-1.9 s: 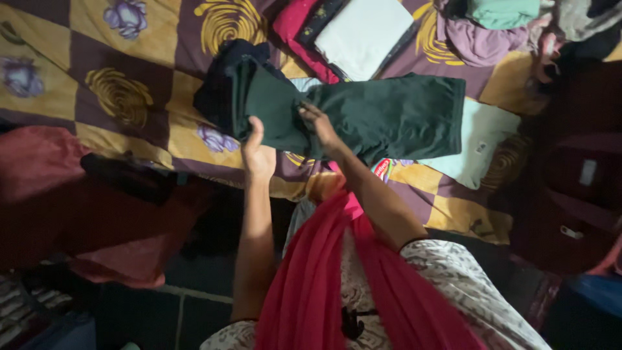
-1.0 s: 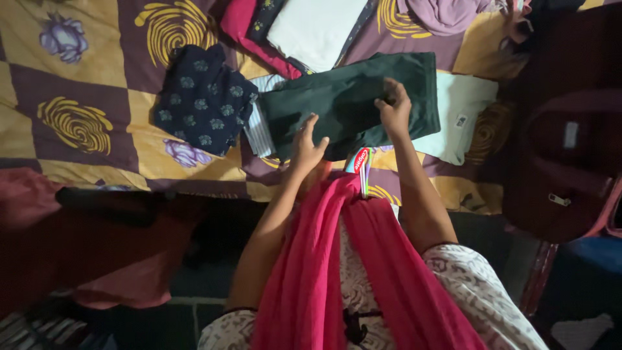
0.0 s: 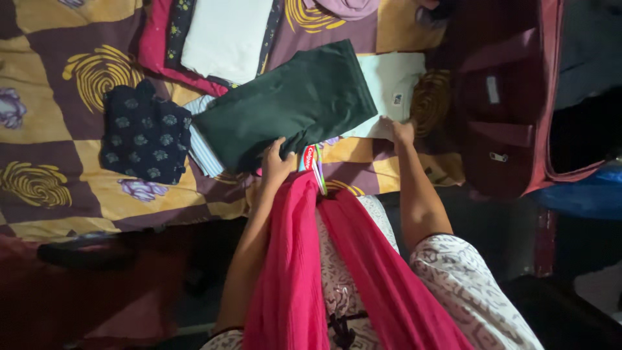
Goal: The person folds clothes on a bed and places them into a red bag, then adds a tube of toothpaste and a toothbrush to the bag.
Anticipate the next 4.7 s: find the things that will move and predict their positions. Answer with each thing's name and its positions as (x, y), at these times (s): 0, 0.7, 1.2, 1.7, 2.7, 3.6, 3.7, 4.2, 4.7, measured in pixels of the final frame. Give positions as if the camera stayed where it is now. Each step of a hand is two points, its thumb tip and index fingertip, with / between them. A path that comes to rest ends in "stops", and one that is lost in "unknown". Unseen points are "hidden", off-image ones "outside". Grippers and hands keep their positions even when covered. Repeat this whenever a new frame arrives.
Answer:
dark green pants: (287, 107) (275, 110) (264, 123) (250, 127) (259, 118) (304, 80) (305, 77) (307, 81) (307, 76)
pale mint T-shirt: (394, 92) (404, 96) (339, 98) (318, 98) (320, 92) (323, 28) (325, 25) (333, 28) (344, 31)
left hand: (291, 153)/(283, 138) (287, 151)/(278, 137) (277, 159)/(267, 146) (245, 164)/(233, 157) (264, 138)/(258, 132) (311, 130)/(307, 113) (313, 130)/(309, 110) (313, 135)/(310, 114) (310, 131)/(305, 114)
right hand: (383, 117)/(390, 121) (411, 116)/(423, 110) (377, 113)/(387, 103) (357, 130)/(368, 111) (317, 136)/(316, 133) (348, 78)/(354, 73) (345, 77)/(360, 67) (325, 76)/(333, 73) (328, 80)/(336, 61)

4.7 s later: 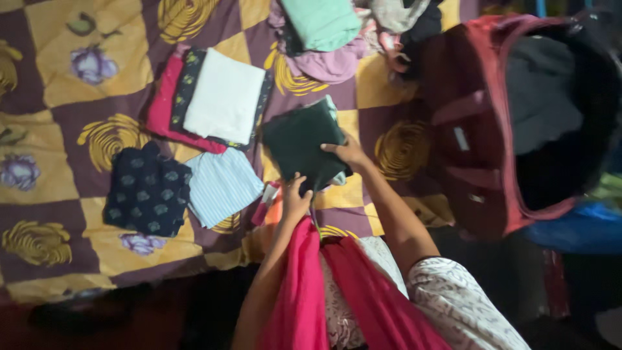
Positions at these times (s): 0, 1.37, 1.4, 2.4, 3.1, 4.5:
dark green pants: (303, 144) (539, 234) (540, 232) (610, 176) (575, 165) (575, 219)
pale mint T-shirt: (331, 107) outside outside outside outside (566, 198)
left hand: (310, 190)/(304, 176) (487, 220)/(476, 197) (490, 217)/(477, 196) (583, 200)/(568, 145) (567, 182)/(531, 147) (508, 206)/(508, 206)
right hand: (323, 147)/(327, 130) outside/(620, 246) outside outside (605, 195)/outside outside/(617, 165)

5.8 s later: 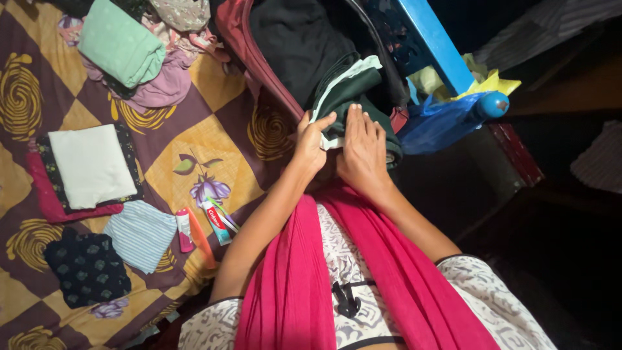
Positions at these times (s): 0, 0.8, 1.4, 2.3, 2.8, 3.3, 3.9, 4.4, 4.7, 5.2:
dark green pants: (358, 105) (379, 106) (370, 107) (367, 109) (374, 108) (375, 114) (366, 112) (361, 118) (357, 127) (342, 128)
pale mint T-shirt: (340, 87) (360, 81) (342, 109) (365, 77) (375, 128) (379, 130) (370, 137) (368, 143) hidden hidden
left hand: (335, 117)/(328, 108) (353, 94)/(361, 89) (351, 100)/(356, 87) (347, 99)/(347, 82) (353, 99)/(365, 79) (353, 101)/(377, 85) (349, 112)/(367, 88) (351, 100)/(371, 76) (351, 106)/(369, 96) (331, 115)/(329, 113)
right hand: (346, 151)/(356, 105) (351, 118)/(368, 88) (355, 149)/(364, 111) (414, 86)/(414, 80) (422, 98)/(421, 75) (415, 99)/(415, 84) (374, 121)/(396, 85) (366, 130)/(366, 94) (363, 120)/(381, 127) (375, 121)/(380, 122)

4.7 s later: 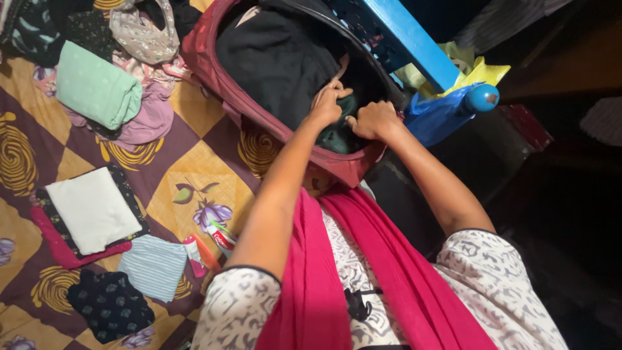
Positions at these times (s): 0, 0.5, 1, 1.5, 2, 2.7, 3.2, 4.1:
dark green pants: (340, 128) (329, 123) (333, 128) (338, 115) (341, 128) (338, 128) (333, 137) (360, 210)
left hand: (332, 105)/(348, 91) (316, 113)/(314, 110) (322, 121)/(320, 113) (332, 110)/(330, 109) (344, 109)/(346, 105) (358, 95)/(360, 89) (348, 109)/(360, 95) (307, 126)/(309, 118)
right hand: (345, 121)/(366, 122) (358, 119)/(364, 119) (355, 122)/(341, 105) (382, 102)/(374, 65) (382, 106)/(375, 64) (390, 93)/(381, 57) (385, 107)/(370, 66) (328, 102)/(334, 98)

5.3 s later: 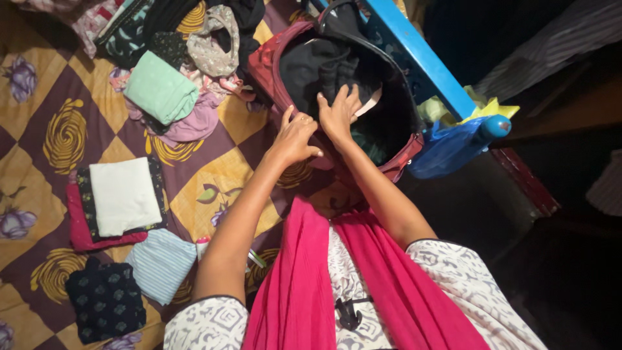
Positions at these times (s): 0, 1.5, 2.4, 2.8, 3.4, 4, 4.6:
black and pale pink clothes bundle: (323, 73) (320, 78) (337, 97) (347, 113) (347, 107) (357, 120) (360, 95)
left hand: (319, 156)/(316, 131) (318, 155)/(316, 110) (319, 153)/(312, 135) (319, 128)/(307, 116) (318, 131)/(310, 113) (290, 77)/(326, 90) (339, 102)/(301, 77)
right hand: (320, 97)/(345, 86) (334, 92)/(331, 95) (376, 99)/(367, 99) (389, 105)/(379, 109) (376, 111)/(361, 113) (397, 131)/(389, 132) (383, 96)/(396, 65)

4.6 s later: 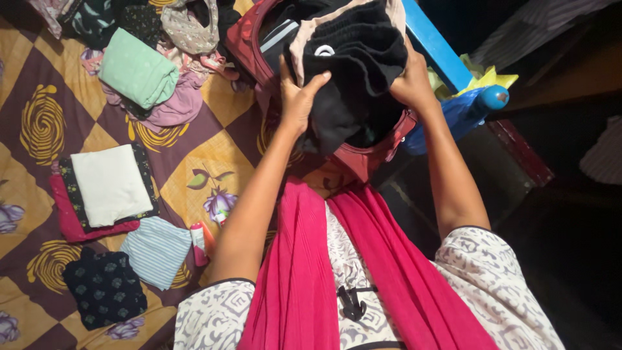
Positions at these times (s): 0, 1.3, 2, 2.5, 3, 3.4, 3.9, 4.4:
black and pale pink clothes bundle: (350, 63) (344, 99) (352, 112) (340, 114) (337, 118) (332, 120) (338, 124) (345, 149)
dark grey garment with white stripes: (279, 37) (279, 37) (296, 66) (301, 67) (302, 73) (301, 75) (283, 55) (296, 71)
left hand: (327, 73)/(285, 48) (316, 73)/(306, 79) (289, 74)/(268, 42) (288, 70)/(271, 41) (289, 71)/(267, 39) (288, 70)/(269, 42) (329, 111)/(331, 67) (300, 119)/(301, 113)
right hand: (374, 64)/(387, 28) (378, 98)/(374, 82) (381, 104)/(380, 99) (356, 112)/(367, 80) (344, 135)/(349, 81) (334, 138)/(343, 95) (335, 125)/(338, 104) (312, 114)/(316, 107)

